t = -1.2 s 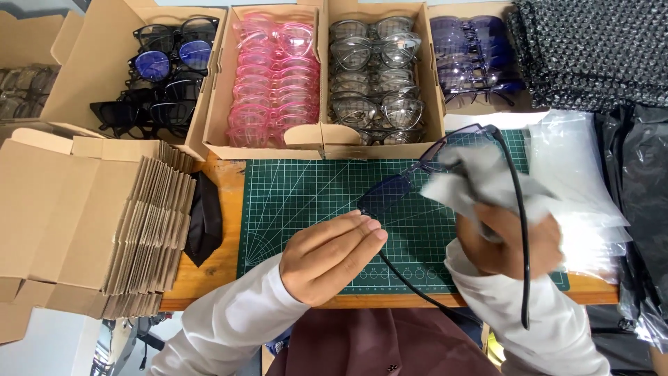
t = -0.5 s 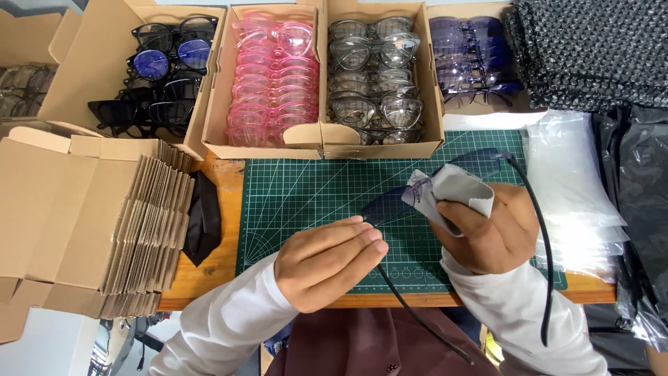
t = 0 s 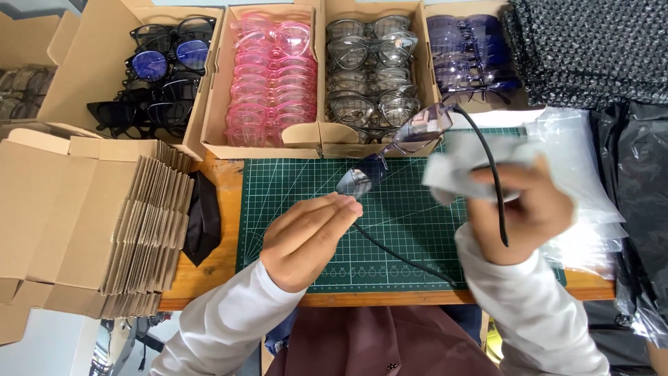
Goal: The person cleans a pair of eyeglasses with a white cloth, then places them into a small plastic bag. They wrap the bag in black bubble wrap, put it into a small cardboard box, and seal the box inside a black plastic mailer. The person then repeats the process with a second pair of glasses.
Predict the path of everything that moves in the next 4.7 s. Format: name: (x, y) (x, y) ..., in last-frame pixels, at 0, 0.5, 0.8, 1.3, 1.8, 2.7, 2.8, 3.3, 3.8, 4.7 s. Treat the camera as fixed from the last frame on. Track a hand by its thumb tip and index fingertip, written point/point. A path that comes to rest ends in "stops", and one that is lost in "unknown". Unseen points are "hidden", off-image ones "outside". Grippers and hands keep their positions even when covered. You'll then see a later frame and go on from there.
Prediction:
dark purple-tinted eyeglasses: (388, 151) (405, 169) (403, 168) (409, 176) (391, 176) (384, 182) (384, 180) (398, 185) (363, 161) (428, 197)
white cleaning cloth: (472, 167) (473, 162) (463, 154) (506, 180) (461, 163) (443, 170) (442, 168) (397, 217) (432, 188) (447, 202)
left hand: (354, 213)/(357, 209) (348, 210)/(345, 200) (353, 196)/(351, 194) (365, 204)/(362, 198) (356, 202)/(349, 203) (344, 198)/(341, 197) (337, 189)/(338, 189) (368, 213)/(374, 212) (378, 216)/(379, 208) (374, 248)/(341, 170)
right hand: (466, 176)/(479, 172) (475, 165)/(487, 161) (464, 147)/(477, 148) (490, 198)/(508, 195) (454, 165)/(472, 148) (443, 166)/(452, 155) (440, 165)/(449, 150) (384, 222)/(394, 194) (452, 182)/(460, 161) (462, 185)/(461, 166)

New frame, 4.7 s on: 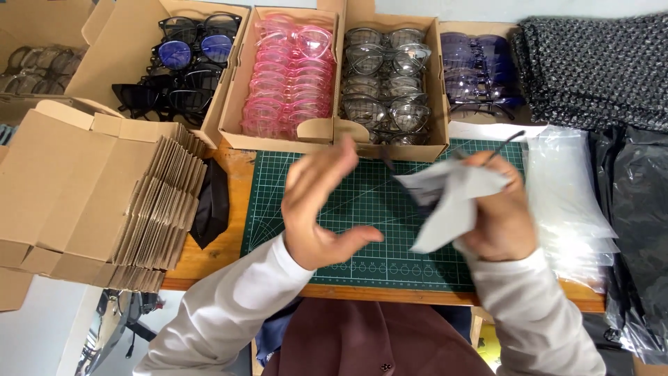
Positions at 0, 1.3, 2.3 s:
white cleaning cloth: (451, 198) (464, 187) (470, 170)
left hand: (381, 232)/(356, 157) (379, 207)/(390, 188) (385, 214)/(396, 195)
right hand: (466, 182)/(466, 166) (472, 184)/(482, 159) (512, 156)/(556, 118)

